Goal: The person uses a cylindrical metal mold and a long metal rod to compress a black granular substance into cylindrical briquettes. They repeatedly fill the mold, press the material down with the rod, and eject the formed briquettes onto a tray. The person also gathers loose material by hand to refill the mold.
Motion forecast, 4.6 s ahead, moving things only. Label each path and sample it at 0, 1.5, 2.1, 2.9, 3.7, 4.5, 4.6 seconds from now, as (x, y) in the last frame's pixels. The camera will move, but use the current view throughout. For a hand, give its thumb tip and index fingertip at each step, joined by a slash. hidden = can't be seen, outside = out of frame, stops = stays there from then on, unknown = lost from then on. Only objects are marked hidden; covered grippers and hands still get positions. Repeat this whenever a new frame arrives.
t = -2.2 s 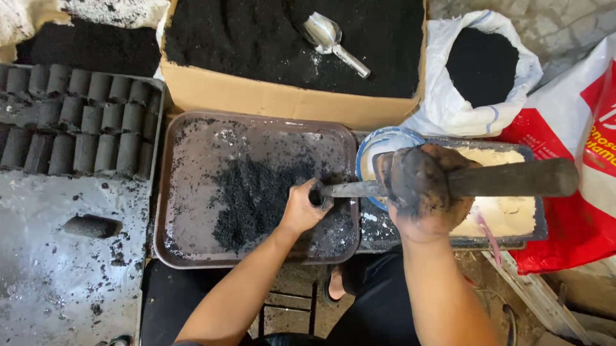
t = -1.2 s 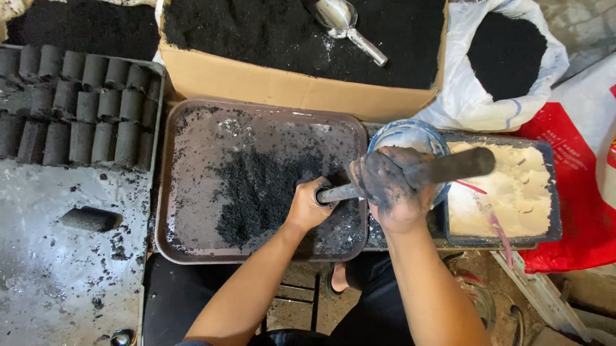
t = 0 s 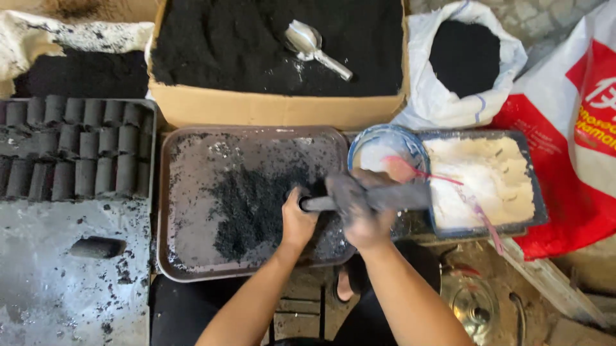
long metal rod: (361, 200) (414, 224) (356, 231) (357, 172) (360, 211) (422, 229) (415, 229)
right hand: (342, 185)/(342, 190) (460, 218)/(438, 228) (369, 214)/(365, 199) (334, 158)/(343, 150) (382, 211)/(372, 197) (477, 250)/(467, 238) (466, 245)/(453, 235)

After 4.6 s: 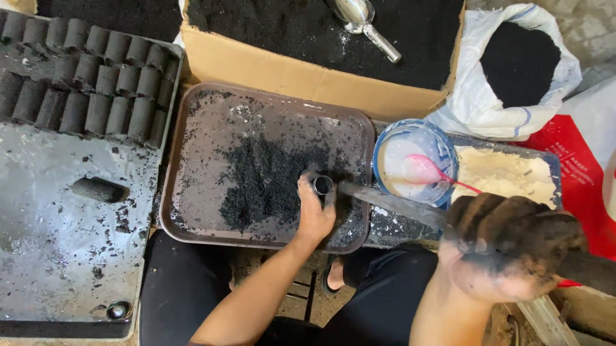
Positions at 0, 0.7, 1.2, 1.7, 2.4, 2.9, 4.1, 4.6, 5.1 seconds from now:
long metal rod: (476, 231) (413, 206) (386, 186) (385, 150) (435, 207) (554, 272) (457, 215) (416, 185) (403, 171)
left hand: (331, 187)/(322, 176) (325, 204)/(319, 175) (324, 203)/(320, 175) (322, 201)/(320, 174) (324, 201)/(319, 176) (333, 198)/(314, 173) (321, 200)/(324, 180) stops
right hand: (549, 259)/(523, 245) (433, 205)/(418, 205) (404, 181)/(396, 175) (420, 147)/(415, 139) (488, 227)/(488, 203) outside/(591, 276) (506, 217)/(485, 222) (453, 166)/(428, 189) (429, 157)/(416, 152)

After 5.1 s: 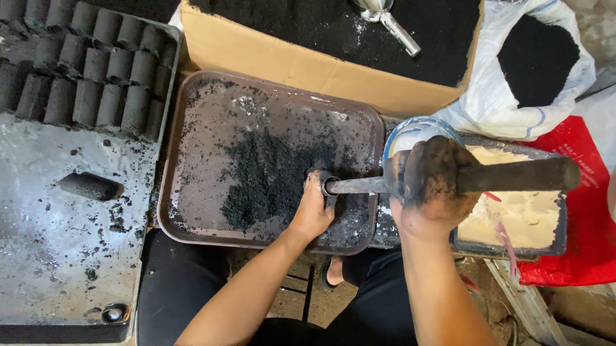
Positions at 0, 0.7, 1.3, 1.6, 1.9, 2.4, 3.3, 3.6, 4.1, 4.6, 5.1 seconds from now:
long metal rod: (428, 181) (432, 188) (425, 178) (434, 178) (442, 191) (395, 183) (420, 156) (420, 162) (439, 180) (518, 242) (555, 281)
right hand: (459, 167)/(445, 161) (430, 171)/(424, 162) (388, 169)/(394, 158) (381, 160)/(395, 150) (390, 172)/(410, 163) (367, 161)/(376, 159) (391, 138)/(400, 145) (401, 143)/(402, 158) (430, 169)/(423, 194) (570, 245)/(536, 239) (608, 305)/(588, 275)

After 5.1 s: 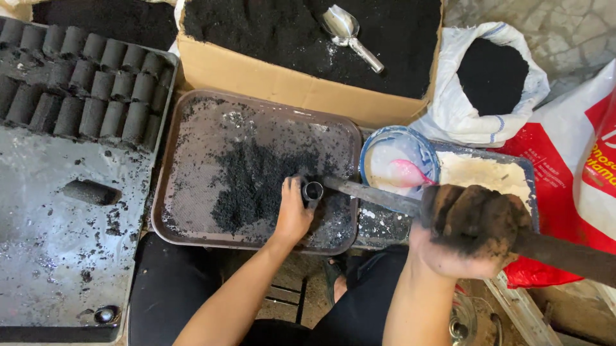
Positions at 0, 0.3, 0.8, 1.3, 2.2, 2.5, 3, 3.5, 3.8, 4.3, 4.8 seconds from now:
long metal rod: (467, 226) (432, 218) (383, 197) (374, 161) (370, 175) (370, 201) (449, 243) (394, 226) (376, 217) (372, 178) (369, 194)
left hand: (312, 199)/(304, 181) (314, 198)/(311, 185) (316, 194)/(311, 185) (313, 193)/(310, 184) (324, 194)/(320, 182) (323, 197)/(321, 191) (320, 195)/(319, 189) (321, 190)/(316, 192) (321, 189)/(317, 191) stops
right hand: (500, 237)/(490, 220) (453, 215)/(455, 209) (408, 196)/(398, 195) (398, 154)/(391, 159) (394, 172)/(390, 178) (397, 208)/(392, 213) (492, 259)/(463, 261) (385, 230)/(377, 226) (362, 201)/(363, 195) (358, 169)/(366, 160) (364, 183)/(371, 177)

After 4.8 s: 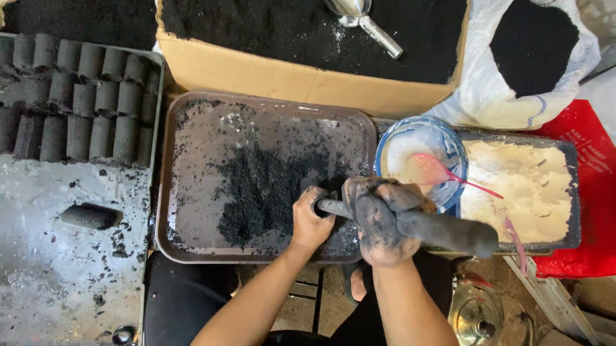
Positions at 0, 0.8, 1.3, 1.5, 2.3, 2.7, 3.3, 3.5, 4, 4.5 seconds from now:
long metal rod: (387, 219) (393, 235) (404, 255) (415, 230) (392, 189) (399, 206) (383, 210) (377, 211) (407, 227) (408, 192)
right hand: (381, 206)/(390, 199) (378, 217)/(391, 208) (387, 238)/(398, 228) (390, 211)/(400, 201) (371, 175)/(374, 165) (377, 194)/(378, 183) (362, 199)/(358, 186) (359, 199)/(354, 190) (381, 209)/(381, 217) (386, 165)/(400, 189)

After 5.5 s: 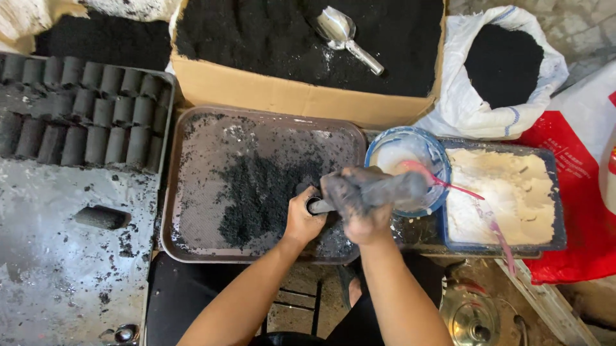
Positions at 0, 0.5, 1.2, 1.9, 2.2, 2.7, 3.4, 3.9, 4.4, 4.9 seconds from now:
long metal rod: (362, 197) (370, 213) (372, 254) (368, 199) (371, 201) (368, 200) (387, 202) (371, 195) (382, 203) (390, 165)
right hand: (340, 186)/(342, 203) (350, 190)/(346, 187) (356, 231)/(356, 221) (346, 180)/(349, 171) (353, 186)/(356, 178) (358, 176)/(354, 180) (380, 170)/(386, 167) (352, 180)/(364, 174) (346, 192)/(379, 180) (370, 150)/(392, 145)

